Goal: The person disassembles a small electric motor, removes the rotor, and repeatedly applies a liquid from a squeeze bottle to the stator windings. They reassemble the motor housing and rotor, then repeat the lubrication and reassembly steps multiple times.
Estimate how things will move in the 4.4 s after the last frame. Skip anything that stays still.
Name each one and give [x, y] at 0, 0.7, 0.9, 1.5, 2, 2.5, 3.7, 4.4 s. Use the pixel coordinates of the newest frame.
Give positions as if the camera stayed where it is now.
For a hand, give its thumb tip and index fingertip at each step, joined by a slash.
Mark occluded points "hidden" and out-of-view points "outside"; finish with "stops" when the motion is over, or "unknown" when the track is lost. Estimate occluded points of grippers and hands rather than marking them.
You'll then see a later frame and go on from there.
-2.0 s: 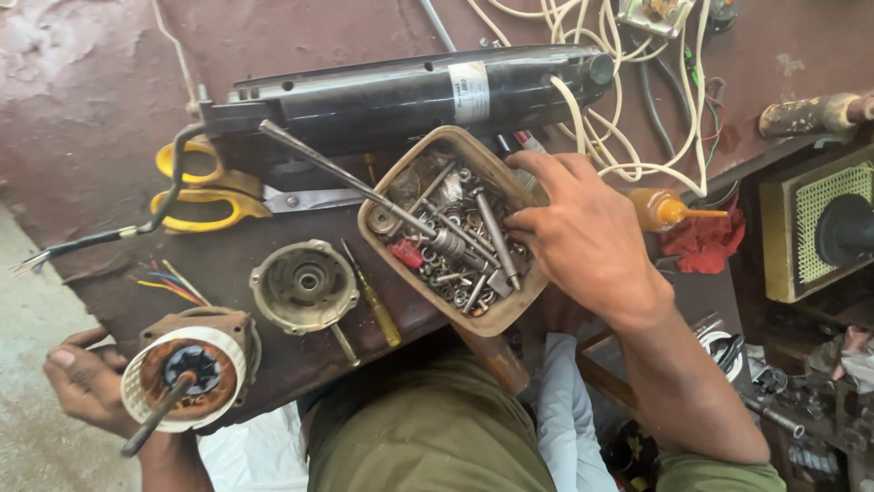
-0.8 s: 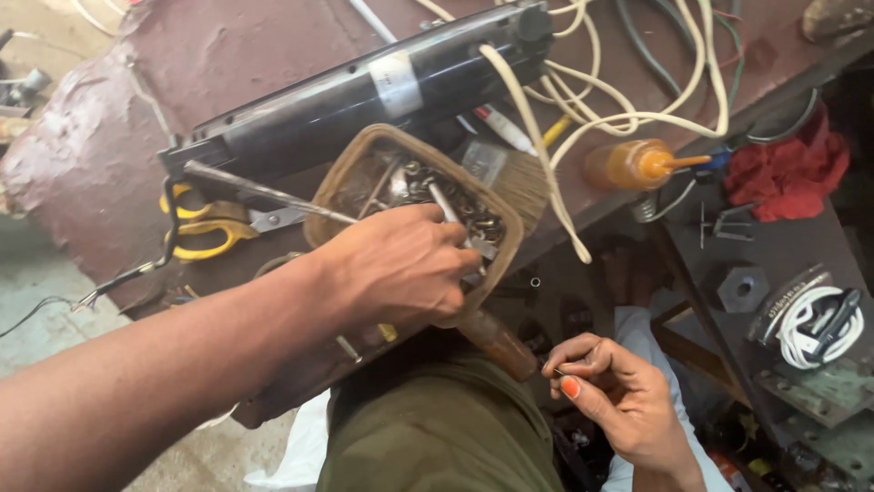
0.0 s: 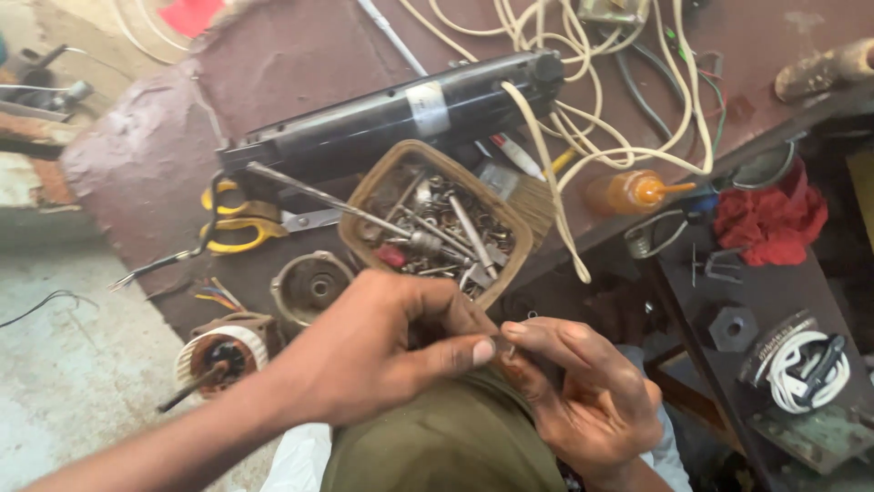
motor body with copper windings and rotor shaft: [227, 358] [227, 358] [227, 358] [241, 343] [253, 335] [254, 332] [237, 351] [260, 340]
left hand: [484, 351]/[483, 347] [401, 442]/[401, 435] [333, 451]/[349, 453] [228, 375]/[235, 344] [237, 372]/[238, 335] [189, 338]/[212, 326] [164, 339]/[199, 333] [193, 335]/[220, 331]
right hand: [511, 359]/[568, 315] [401, 445]/[379, 425] [316, 431]/[288, 415] [176, 427]/[143, 393] [230, 373]/[214, 339] [245, 377]/[232, 350] [409, 268]/[422, 266] [489, 244]/[493, 244]

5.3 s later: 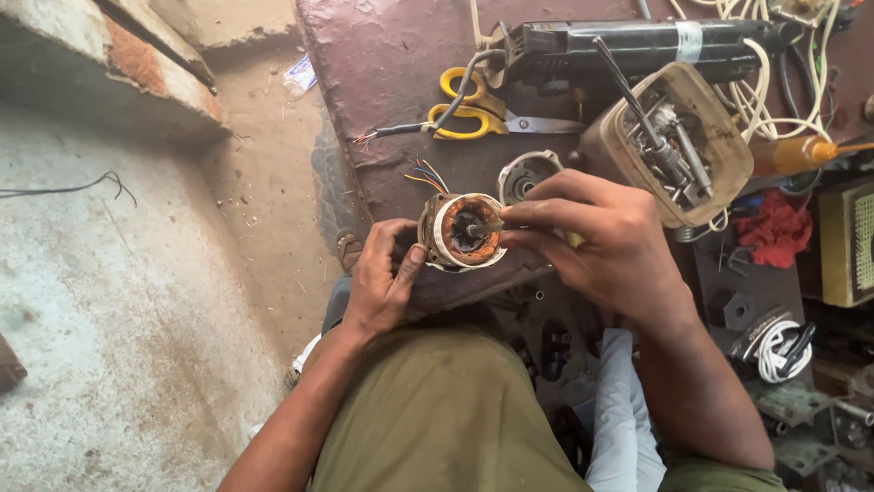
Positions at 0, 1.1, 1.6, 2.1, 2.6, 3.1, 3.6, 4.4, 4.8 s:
motor body with copper windings and rotor shaft: [462, 231] [453, 226] [453, 223] [453, 223] [455, 217] [435, 220] stops
brass-coloured motor end cover: [530, 178] [530, 178] [532, 180] [646, 281] [580, 271] [499, 201] [481, 204] [476, 211] [450, 211]
left hand: [422, 248]/[414, 224] [429, 240]/[407, 205] [404, 215]/[393, 197] [391, 221]/[383, 200] [456, 269]/[429, 169] [445, 262]/[432, 173] [437, 260]/[430, 171] [433, 263]/[428, 175] [432, 255]/[427, 175]
right hand: [508, 241]/[509, 210] [558, 211]/[584, 195] [553, 185]/[567, 184] [725, 288]/[652, 192] [564, 359]/[646, 243] [444, 231]/[553, 179] [435, 242]/[517, 161] [427, 249]/[517, 170] [417, 246]/[489, 168]

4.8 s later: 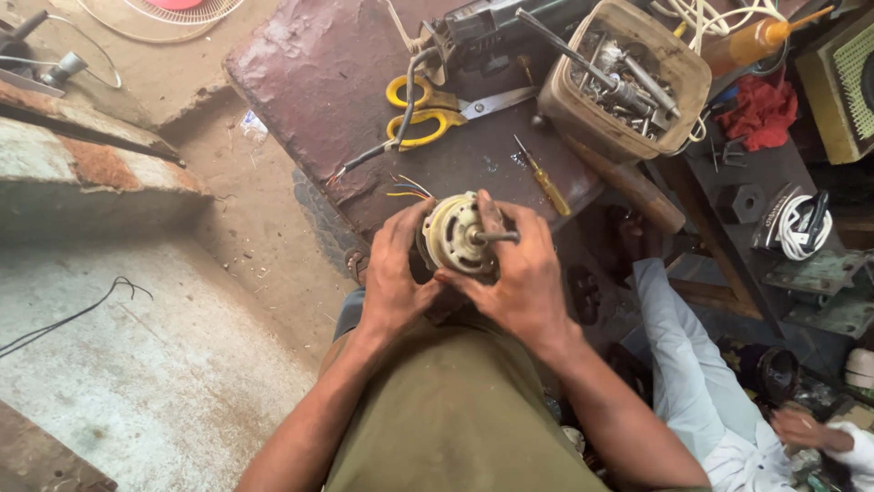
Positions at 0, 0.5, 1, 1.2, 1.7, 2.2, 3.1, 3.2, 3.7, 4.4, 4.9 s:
motor body with copper windings and rotor shaft: [437, 238] [437, 247] [436, 248] [436, 247] [439, 245] [438, 244] [448, 248] [453, 253] [494, 309] [418, 236] [424, 212]
brass-coloured motor end cover: [464, 236] [467, 241] [469, 241] [470, 242] [474, 242] [472, 241] [456, 256] [465, 261] [519, 370] [452, 253] [456, 232]
left hand: [452, 273]/[426, 202] [448, 264]/[429, 204] [452, 270]/[426, 206] [450, 275]/[424, 206] [454, 262]/[427, 208] [453, 262]/[429, 210] [445, 270]/[420, 230] [456, 281]/[423, 230] [538, 419]/[476, 229] [470, 272]/[410, 193] [456, 252]/[441, 172]
right hand: [440, 274]/[488, 184] [434, 264]/[492, 201] [437, 267]/[494, 206] [441, 275]/[491, 205] [436, 268]/[501, 211] [432, 273]/[488, 223] [481, 263]/[481, 231] [489, 277]/[487, 232] [557, 399]/[585, 284] [513, 264]/[482, 262] [494, 280]/[502, 270]

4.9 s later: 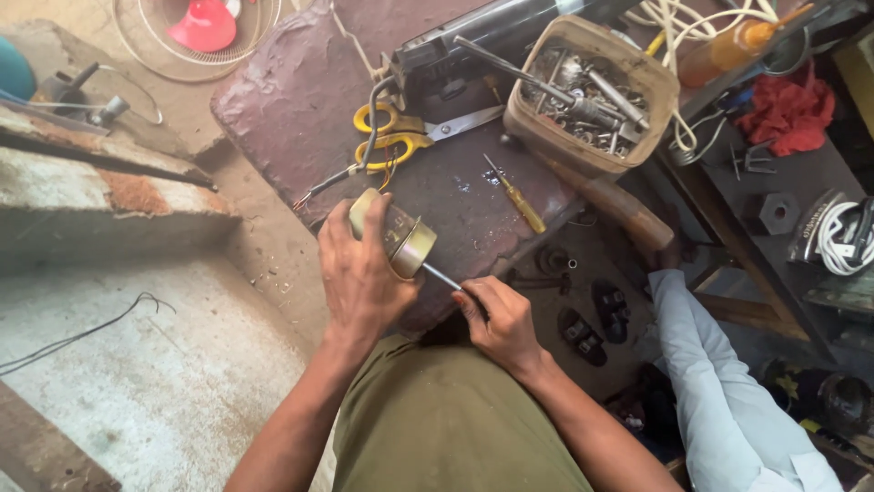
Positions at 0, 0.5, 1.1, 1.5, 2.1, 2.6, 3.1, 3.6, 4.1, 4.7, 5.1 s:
motor body with copper windings and rotor shaft: [388, 230] [388, 228] [388, 229] [387, 230] [391, 227] [390, 228] [408, 242] [417, 256] [418, 254] [413, 255] [398, 258]
brass-coloured motor end cover: [412, 249] [412, 248] [409, 249] [408, 250] [412, 248] [411, 251] [427, 244] [443, 254] [446, 254] [438, 255] [419, 263]
left hand: [414, 268]/[383, 191] [411, 267]/[383, 191] [407, 268]/[381, 194] [405, 265]/[381, 193] [405, 268]/[385, 192] [405, 263]/[384, 192] [452, 260]/[395, 216] [419, 315]/[412, 214] [424, 291]/[414, 208] [416, 293]/[409, 211] [408, 287]/[387, 211]
right hand: [453, 296]/[463, 286] [465, 285]/[459, 306] [465, 287]/[466, 317] [449, 298]/[460, 293] [457, 292]/[455, 297] [467, 275]/[465, 311] [431, 299]/[439, 202] [427, 301]/[443, 211] [433, 297]/[437, 211] [427, 300]/[427, 214] [407, 307]/[407, 214]

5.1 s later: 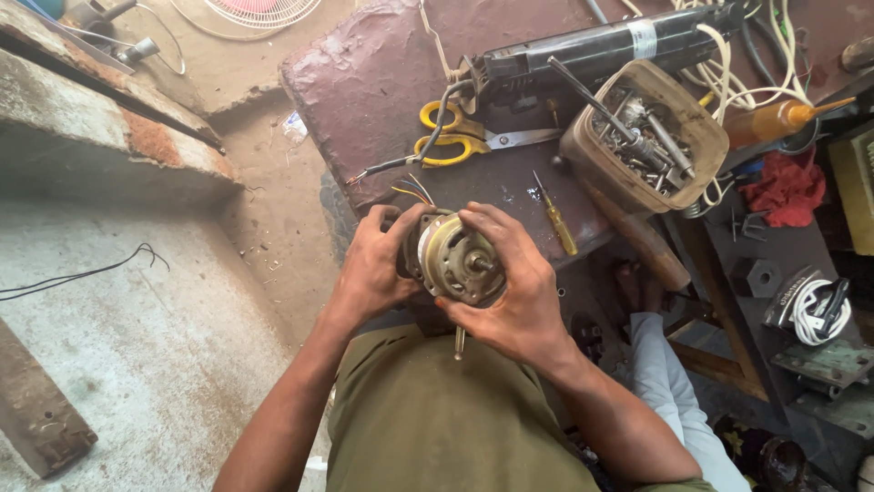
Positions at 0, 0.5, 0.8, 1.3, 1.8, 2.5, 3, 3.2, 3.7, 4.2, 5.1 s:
motor body with copper windings and rotor shaft: [423, 251] [451, 243] stops
brass-coloured motor end cover: [464, 260] [656, 253] [599, 280] [625, 297] [614, 298] [587, 294] [576, 291] [575, 288] [568, 290] [564, 282] [548, 287]
left hand: [430, 281]/[427, 204] [445, 289]/[425, 192] [460, 286]/[459, 213] [441, 270]/[455, 241] [451, 256]/[462, 242] [474, 276]/[501, 247] [471, 281]/[478, 257] [482, 269]/[486, 244] [494, 188]/[497, 181] [508, 177]/[514, 162] [481, 268]/[500, 253]
right hand: [441, 300]/[464, 212] [757, 288]/[639, 202] [680, 301]/[579, 235] [693, 317]/[600, 260] [675, 316]/[600, 269] [644, 304]/[580, 265] [631, 299]/[568, 259] [628, 296]/[565, 258] [618, 297]/[561, 255] [611, 288]/[552, 252] [595, 291]/[535, 258]

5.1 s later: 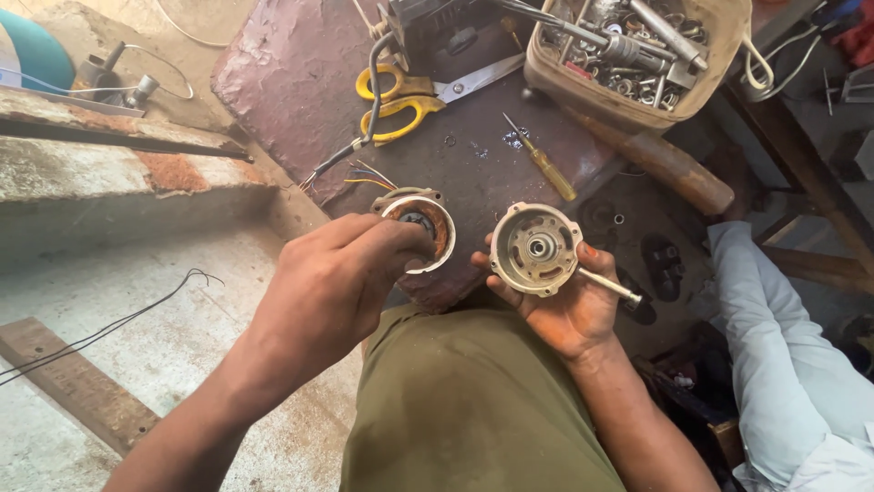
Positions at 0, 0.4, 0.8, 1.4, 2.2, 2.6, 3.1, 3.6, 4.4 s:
brass-coloured motor end cover: [535, 249] [532, 251] [531, 246] [525, 244] [483, 210] [482, 199] stops
left hand: [408, 260]/[420, 240] [412, 266]/[435, 239] [413, 264]/[438, 239] [396, 271]/[437, 239] [406, 274]/[440, 236] [416, 270]/[430, 230] [406, 200]/[409, 184] [430, 156]/[438, 138] [415, 273]/[424, 256]
right hand: [589, 242]/[518, 217] [582, 245]/[515, 218] [581, 241]/[517, 214] [572, 238]/[510, 214] [466, 246]/[488, 171] [434, 286]/[453, 236] [423, 268]/[440, 249] [424, 257]/[445, 241] [424, 283]/[443, 271]

